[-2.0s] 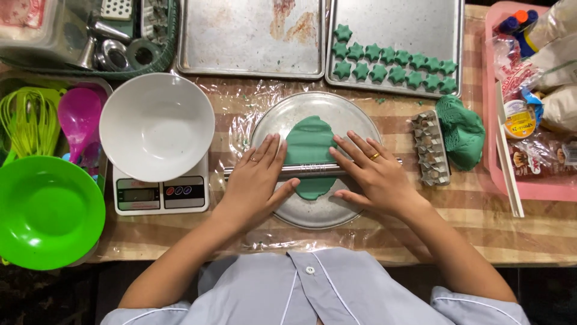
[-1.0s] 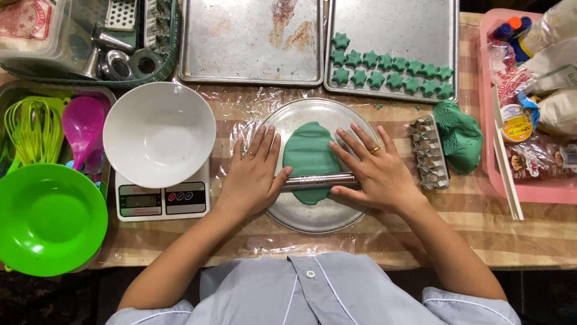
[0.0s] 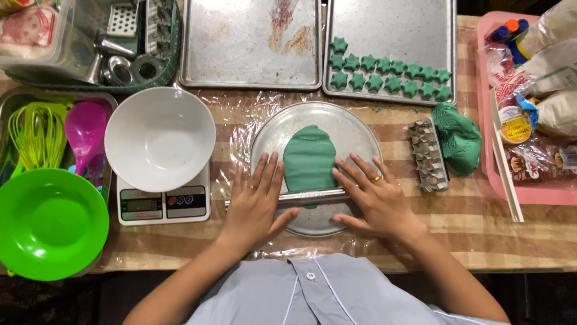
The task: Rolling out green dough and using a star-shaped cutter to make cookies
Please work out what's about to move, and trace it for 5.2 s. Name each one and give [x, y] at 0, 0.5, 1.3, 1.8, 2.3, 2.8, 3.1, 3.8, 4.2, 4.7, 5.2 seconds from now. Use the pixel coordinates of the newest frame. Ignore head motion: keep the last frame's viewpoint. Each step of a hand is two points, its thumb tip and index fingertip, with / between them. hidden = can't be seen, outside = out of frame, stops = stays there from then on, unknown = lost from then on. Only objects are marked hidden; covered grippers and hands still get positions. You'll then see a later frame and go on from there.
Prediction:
steel rolling pin: [309, 197] [309, 202] [451, 113] [536, 101] [518, 97] [517, 114] stops
metal star cookie cutter with black handle: [428, 155] [428, 155] [428, 155] [428, 155] [428, 155] [425, 155] [419, 159] [419, 160] [424, 159] [423, 163] [443, 162]
left hand: [300, 211]/[284, 164] [303, 228]/[301, 189] [320, 195]/[313, 154] [323, 195]/[315, 153] [302, 179]/[288, 131] [296, 183]/[292, 148] [301, 187]/[295, 145] [301, 186]/[293, 144] stops
right hand: [331, 219]/[332, 173] [344, 207]/[342, 195] [456, 178]/[476, 163] [534, 146]/[551, 133] [525, 145]/[538, 132] [435, 142]/[435, 134] [427, 147]/[426, 140] [421, 150]/[423, 151] [436, 154]/[437, 151] [429, 153]/[435, 149] [459, 143]/[460, 132]

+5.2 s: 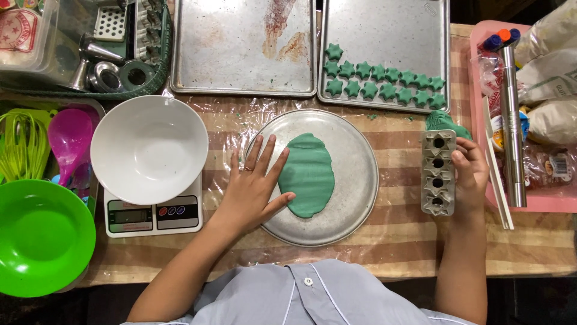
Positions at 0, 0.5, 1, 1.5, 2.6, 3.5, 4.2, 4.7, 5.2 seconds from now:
metal star cookie cutter with black handle: [438, 172] [442, 173] [440, 171] [400, 166] [324, 169] [327, 161] [350, 130] [313, 172] [309, 177]
left hand: [295, 195]/[288, 149] [295, 196]/[288, 150] [295, 197]/[288, 152] [286, 187]/[278, 148] [285, 184]/[279, 151] stops
right hand: [454, 153]/[455, 141] [461, 152]/[460, 139] [463, 147]/[458, 156] [431, 161]/[402, 139] [333, 173]/[320, 144] [334, 169]/[323, 131] [348, 144]/[350, 116] [317, 157]/[312, 144] [310, 165]/[310, 156]

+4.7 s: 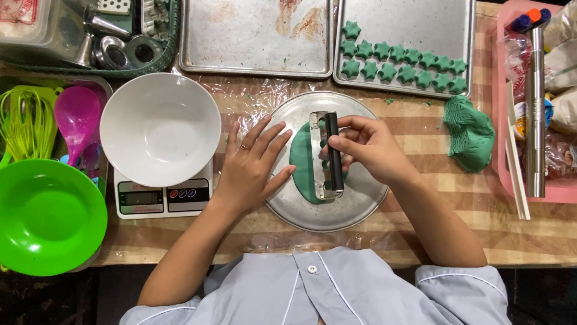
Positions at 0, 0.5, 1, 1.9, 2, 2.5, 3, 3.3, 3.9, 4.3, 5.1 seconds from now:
metal star cookie cutter with black handle: [327, 155] [322, 160] [321, 161] [323, 166] [321, 165] [319, 165] [319, 166] [323, 164] stops
left hand: [296, 165]/[292, 132] [295, 165]/[291, 131] [296, 164]/[291, 131] [318, 197]/[329, 184] [320, 197]/[329, 185] [318, 194]/[322, 185] [316, 194]/[316, 186] [322, 191]/[325, 185] [327, 200]/[323, 187] [292, 206]/[289, 190] [289, 224]/[283, 146]
right hand: [330, 140]/[325, 126] [323, 148]/[323, 139] [323, 148]/[323, 140] [283, 107]/[285, 108] [280, 111]/[283, 112] [272, 116]/[283, 122] [265, 119]/[277, 125] [277, 115]/[288, 123] [293, 168]/[287, 158] [290, 175]/[306, 171] [291, 172]/[309, 170]

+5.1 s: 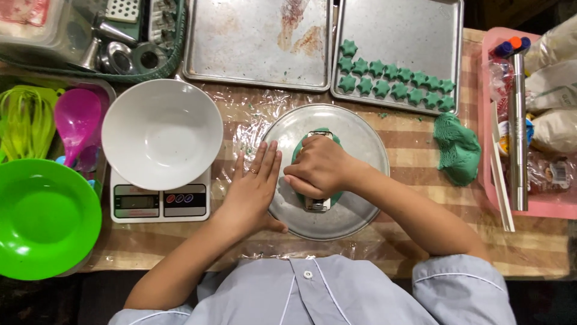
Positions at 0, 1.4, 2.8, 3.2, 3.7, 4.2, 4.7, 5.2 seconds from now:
right hand: [287, 180]/[304, 179] [299, 179]/[314, 179] [291, 181]/[309, 179] [291, 181]/[309, 179] [285, 181]/[303, 180] [285, 183]/[303, 181] [296, 182]/[312, 179] [306, 182]/[322, 180]

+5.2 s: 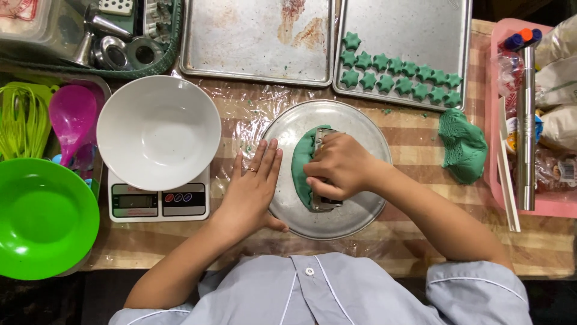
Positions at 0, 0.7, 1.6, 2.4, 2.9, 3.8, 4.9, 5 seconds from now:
right hand: [307, 181]/[324, 179] [287, 181]/[306, 178] [290, 181]/[307, 178] [304, 180]/[321, 178] [297, 181]/[312, 177] [307, 182]/[325, 178] [285, 179]/[304, 178] [286, 180]/[306, 177]

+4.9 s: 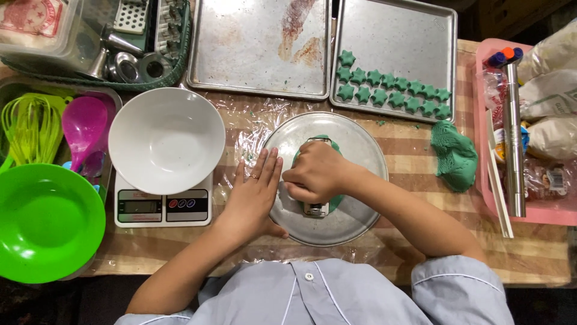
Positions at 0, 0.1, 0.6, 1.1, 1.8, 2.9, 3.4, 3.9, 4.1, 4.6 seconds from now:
right hand: [285, 184]/[303, 184] [286, 185]/[305, 183] [291, 187]/[308, 184] [291, 188]/[309, 185] [288, 185]/[306, 182] [279, 186]/[296, 183] [274, 184]/[292, 182] [284, 183]/[303, 182] [299, 182]/[317, 181] [292, 183]/[311, 181]

